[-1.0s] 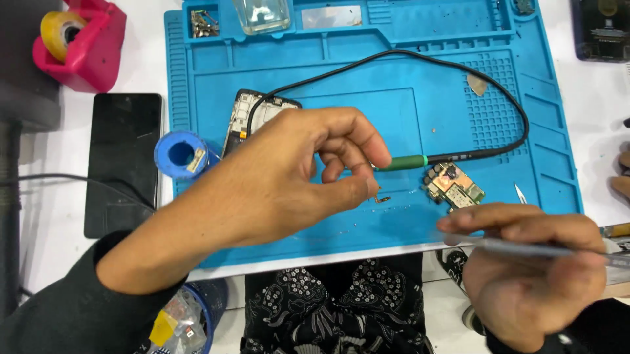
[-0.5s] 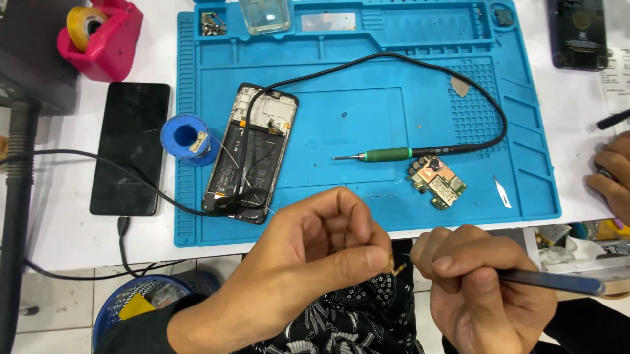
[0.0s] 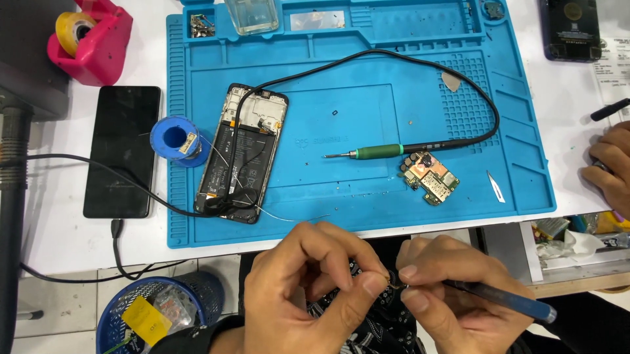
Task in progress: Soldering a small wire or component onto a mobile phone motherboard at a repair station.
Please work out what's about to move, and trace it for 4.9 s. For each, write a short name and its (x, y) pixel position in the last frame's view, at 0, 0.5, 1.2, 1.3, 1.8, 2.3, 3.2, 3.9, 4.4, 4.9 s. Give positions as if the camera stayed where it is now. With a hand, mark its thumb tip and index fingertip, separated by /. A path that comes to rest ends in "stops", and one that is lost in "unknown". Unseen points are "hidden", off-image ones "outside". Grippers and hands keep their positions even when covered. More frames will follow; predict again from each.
dark metal tweezers: (487, 292) (475, 290) (436, 258) (430, 257) (429, 256) (427, 254) (464, 261) (436, 268) (441, 269) (441, 269)
tiny gold flex cable piece: (394, 285) (388, 282) (375, 256) (372, 253) stops
left hand: (381, 272)/(341, 286) (370, 274)/(350, 311) (364, 256)/(344, 292) (361, 248)/(334, 269) (362, 248)/(332, 260) (361, 247)/(333, 255) (357, 242)/(329, 251) (361, 246)/(336, 255) stops
right hand: (408, 287)/(410, 270) (400, 282)/(399, 264) (383, 254)/(381, 242) (382, 258)/(377, 243) (380, 257)/(376, 243) (378, 252)/(376, 245) (425, 247)/(425, 264) (378, 252)/(380, 251) stops

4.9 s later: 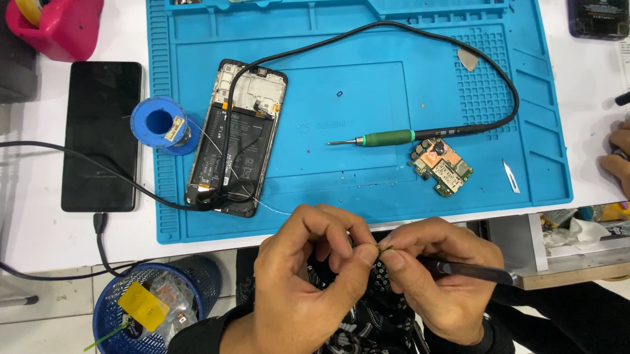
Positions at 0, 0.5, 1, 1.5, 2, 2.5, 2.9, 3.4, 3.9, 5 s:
dark metal tweezers: (457, 268) (455, 267) (457, 267) (457, 267) (459, 268) (461, 271) (463, 270) (485, 260) (419, 215) (400, 187)
tiny gold flex cable piece: (381, 250) (382, 248) (382, 248) (384, 250) (383, 250) (384, 254) (387, 253) (372, 240) hidden (363, 205)
left hand: (370, 247)/(344, 257) (371, 244)/(344, 257) (372, 246)/(344, 256) (372, 247)/(345, 257) (373, 249)/(344, 259) (373, 251)/(346, 260) (376, 249)/(349, 260) (359, 240)/(344, 245) (351, 202)/(357, 211) (347, 208)/(348, 204)
right hand: (387, 248)/(388, 244) (387, 249)/(385, 245) (385, 248)/(387, 246) (386, 250)/(387, 244) (388, 251)/(387, 243) (388, 254)/(389, 247) (388, 253)/(390, 248) (413, 236)/(414, 220) (386, 208)/(391, 217) (377, 203)/(387, 218)

